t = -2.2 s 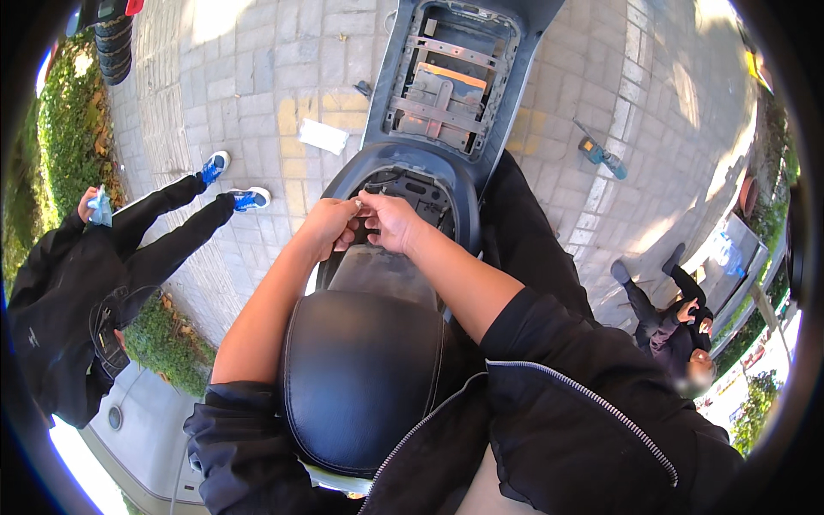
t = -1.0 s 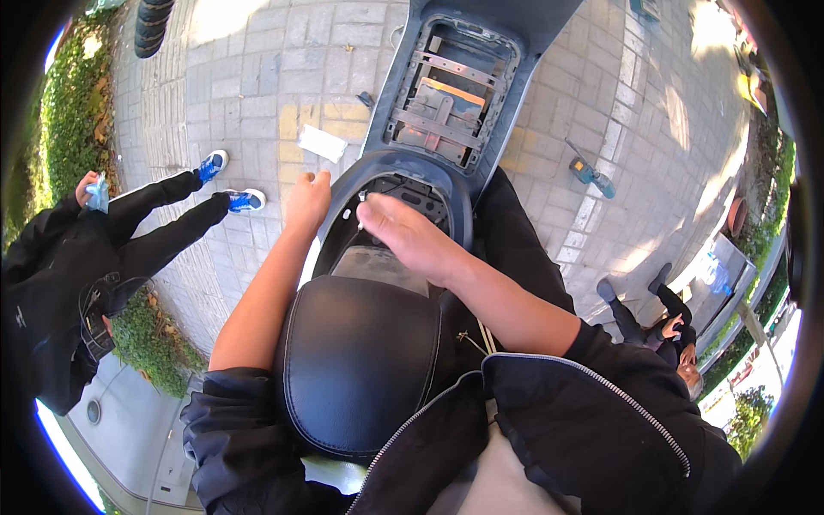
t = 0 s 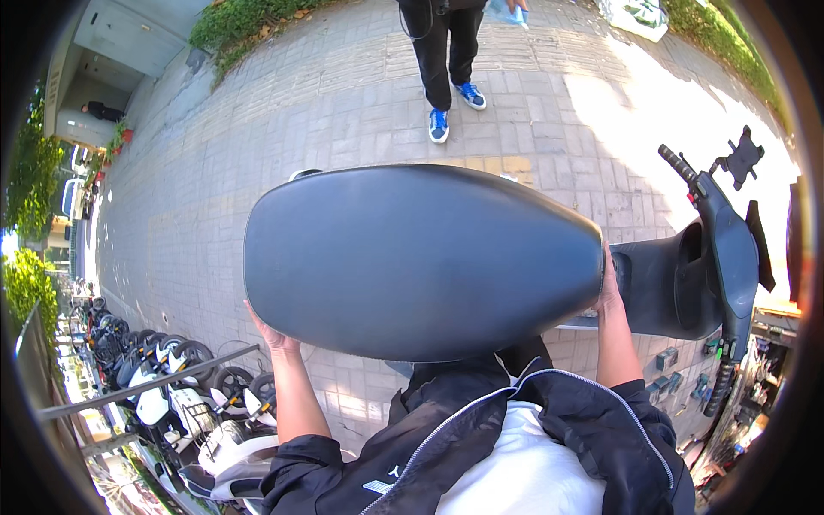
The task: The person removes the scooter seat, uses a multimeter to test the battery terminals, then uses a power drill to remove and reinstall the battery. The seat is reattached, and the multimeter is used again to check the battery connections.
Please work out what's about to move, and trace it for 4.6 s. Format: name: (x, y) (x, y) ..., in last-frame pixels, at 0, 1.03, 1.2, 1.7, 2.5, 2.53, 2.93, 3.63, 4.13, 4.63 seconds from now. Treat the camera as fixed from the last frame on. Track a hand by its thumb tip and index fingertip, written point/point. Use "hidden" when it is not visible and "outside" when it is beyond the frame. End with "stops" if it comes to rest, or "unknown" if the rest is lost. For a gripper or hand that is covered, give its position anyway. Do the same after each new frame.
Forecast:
black scooter seat: (418, 261) (231, 318) (201, 363) (245, 413) (332, 350) (337, 350) (330, 361) (322, 345) stops
grey analog multimeter: hidden (430, 371) (430, 371) (430, 371) (430, 371) (430, 371) (430, 371) (434, 374) (390, 440) (422, 434)
left hand: (245, 301)/(270, 279) (134, 462)/(129, 441) (173, 510)/(168, 492) (271, 513)/(267, 498) (333, 414)/(337, 405) (334, 413)/(339, 403) (337, 408)/(348, 399) (476, 411)/(473, 414) (418, 432)/(445, 417) (416, 448)/(415, 426)
right hand: (606, 242)/(578, 244) (491, 21)/(460, 42) (268, 94)/(269, 116) (238, 279)/(248, 295) (313, 262)/(325, 270) (315, 261)/(327, 269) (352, 251)/(364, 252) (434, 360)/(435, 351) (409, 424)/(414, 421) (437, 438)/(427, 403)

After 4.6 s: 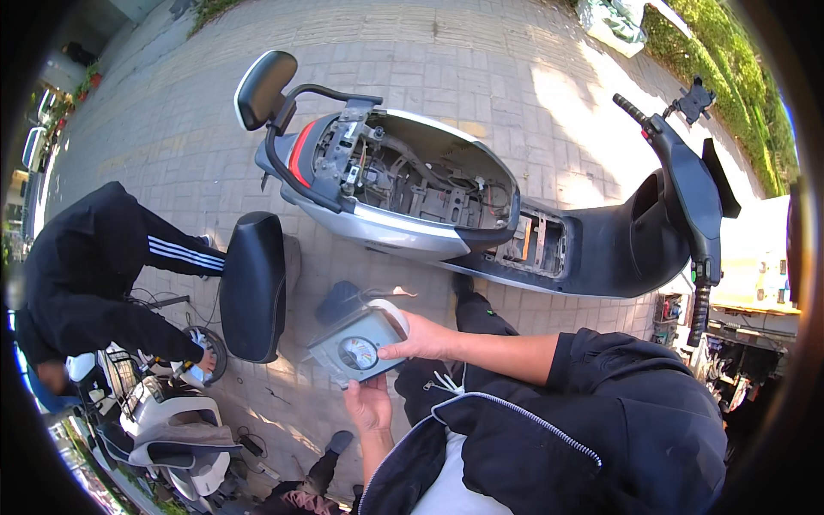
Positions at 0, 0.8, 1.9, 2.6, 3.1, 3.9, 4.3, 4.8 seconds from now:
grey analog multimeter: (359, 348) (548, 235) (451, 198) (428, 242) (427, 253) stops
red test probe: hidden (288, 299) (414, 195) (409, 209) (410, 211) hidden hidden hidden
left hand: (351, 382)/(350, 359) (268, 285)/(286, 284) (424, 191)/(428, 200) (418, 209)/(405, 215) (417, 208)/(411, 218) (421, 205)/(415, 217) stops
right hand: (378, 355)/(366, 316) (571, 244)/(565, 242) (450, 203)/(454, 211) (435, 232)/(437, 243) (438, 241)/(439, 255) stops

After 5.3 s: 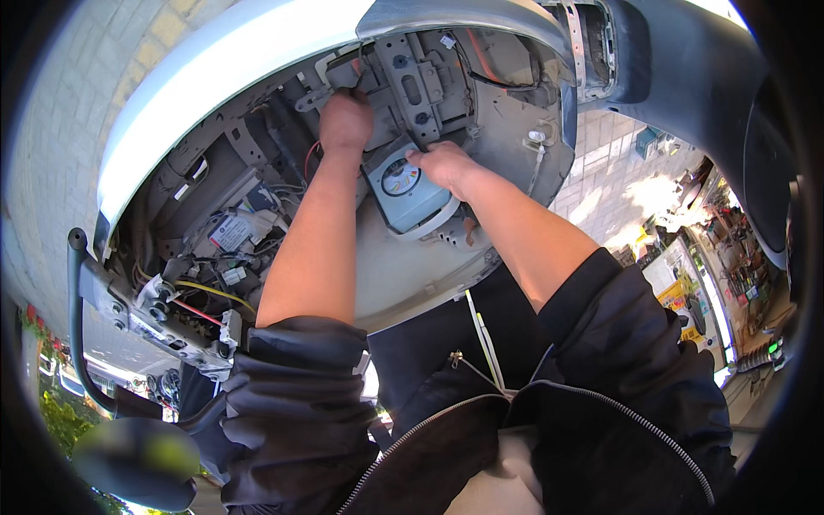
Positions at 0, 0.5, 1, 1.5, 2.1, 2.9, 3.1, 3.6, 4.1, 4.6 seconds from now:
grey analog multimeter: (407, 187) (408, 187) (407, 188) (414, 191) (415, 189) (430, 118) (428, 114) (426, 112) (416, 115) (439, 94)
left hand: (359, 88)/(354, 97) (361, 85)/(356, 95) (362, 79)/(359, 95) (372, 75)/(363, 72) (363, 65)/(364, 81) (385, 147)/(386, 153) (398, 156)/(391, 152) (400, 156)/(391, 150) (403, 154)/(394, 149) (407, 151)/(403, 152)
right hand: (405, 151)/(415, 162) (406, 154)/(418, 160) (407, 155)/(420, 160) (407, 157)/(419, 161) (409, 155)/(419, 166) (420, 91)/(440, 68) (412, 86)/(429, 68) (405, 85)/(429, 75) (408, 88)/(424, 92) (396, 76)/(417, 53)

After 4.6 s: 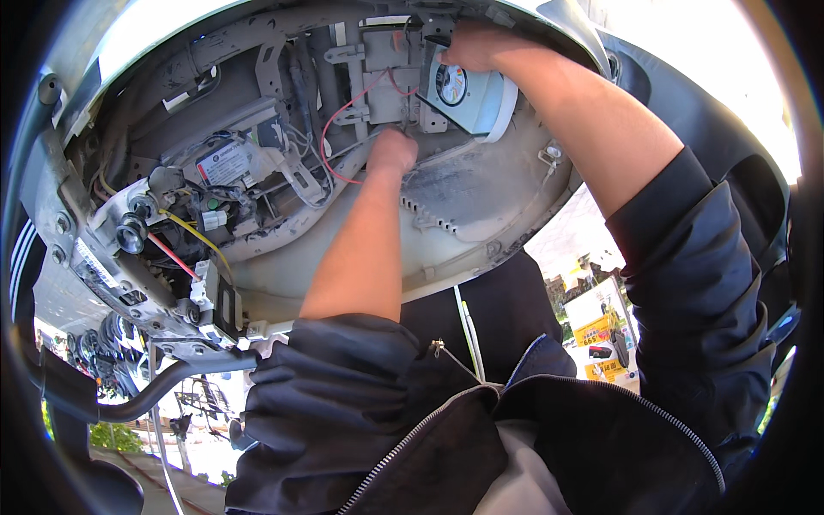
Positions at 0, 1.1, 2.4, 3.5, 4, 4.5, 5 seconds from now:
grey analog multimeter: (463, 90) (463, 91) (440, 129) (455, 137) (451, 143) (457, 123) (440, 115)
red test probe: hidden hidden hidden (450, 93) (452, 98) (469, 82) (455, 67)
left hand: (407, 136)/(400, 136) (427, 128)/(424, 133) (407, 138)/(413, 145) (451, 103)/(437, 100) (451, 108)/(441, 110) (473, 92)/(461, 90) (470, 75)/(452, 73)
right hand: (432, 60)/(454, 47) (440, 57)/(455, 44) (455, 98)/(461, 105) (472, 140)/(449, 148) (466, 138)/(441, 152) (469, 130)/(436, 135) (458, 126)/(428, 127)

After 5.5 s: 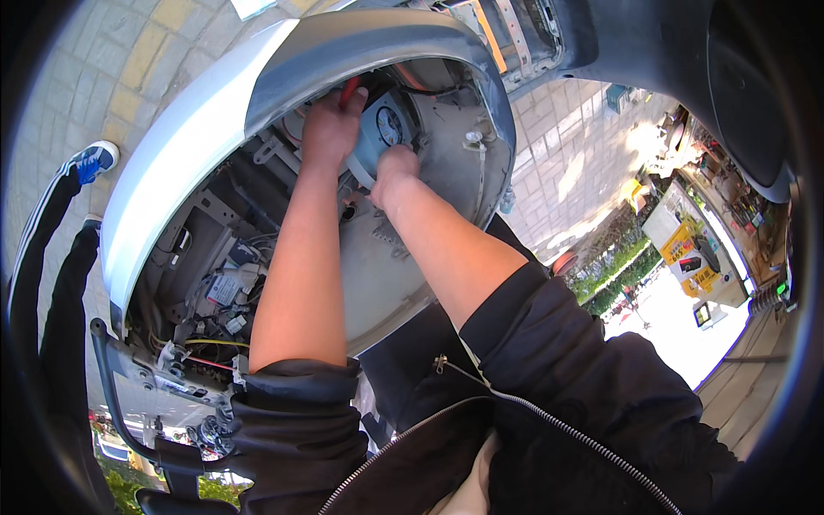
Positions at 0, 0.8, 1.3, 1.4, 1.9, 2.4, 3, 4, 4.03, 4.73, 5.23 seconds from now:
grey analog multimeter: (384, 133) (397, 129) (398, 131) (399, 129) (398, 133) (381, 141) (382, 142) (372, 141) (374, 140) (364, 215) (402, 187)
red test probe: (349, 91) hidden hidden hidden hidden hidden hidden hidden hidden (321, 194) (317, 344)
left hand: (363, 87)/(349, 99) (358, 85)/(346, 87) (371, 67)/(360, 71) (372, 66)/(363, 68) (381, 68)/(372, 66) (386, 66)/(368, 60) unknown
right hand: (410, 146)/(388, 156) (410, 150)/(401, 155) (406, 152)/(397, 151) (407, 152)/(398, 152) (409, 150)/(403, 153) (396, 149)/(383, 163) (406, 148)/(382, 156) (399, 150)/(374, 159) (400, 149)/(375, 159) (376, 174)/(380, 184) (428, 178)/(425, 161)

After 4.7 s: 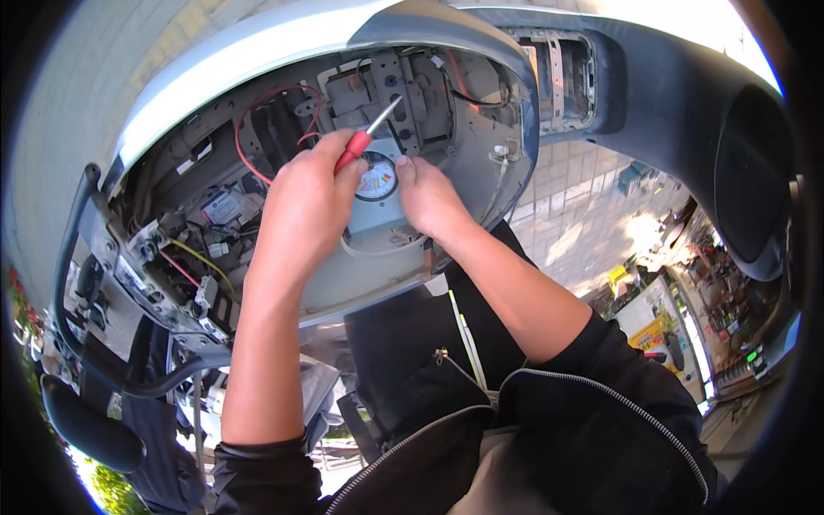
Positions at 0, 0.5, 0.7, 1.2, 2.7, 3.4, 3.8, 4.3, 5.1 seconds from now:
grey analog multimeter: (377, 191) (422, 174) (430, 171) (560, 194) (512, 200) (608, 219) (639, 142) (558, 105) (537, 96)
red test probe: (357, 145) (292, 296) (294, 284) (302, 280) (300, 276) (273, 275) (354, 195) (360, 170) hidden
left hand: (352, 164)/(342, 139) (290, 298)/(278, 298) (296, 285)/(281, 294) (309, 285)/(284, 287) (302, 279)/(284, 284) (285, 279)/(287, 268) (359, 195)/(362, 195) (373, 167)/(370, 173) (435, 142)/(428, 155)
right hand: (403, 155)/(400, 170) (451, 168)/(450, 158) (459, 162)/(455, 157) (581, 165)/(573, 177) (529, 174)/(528, 187) (644, 234)/(638, 209) (659, 154)/(665, 135) (565, 99)/(563, 81) (550, 78)/(546, 72)

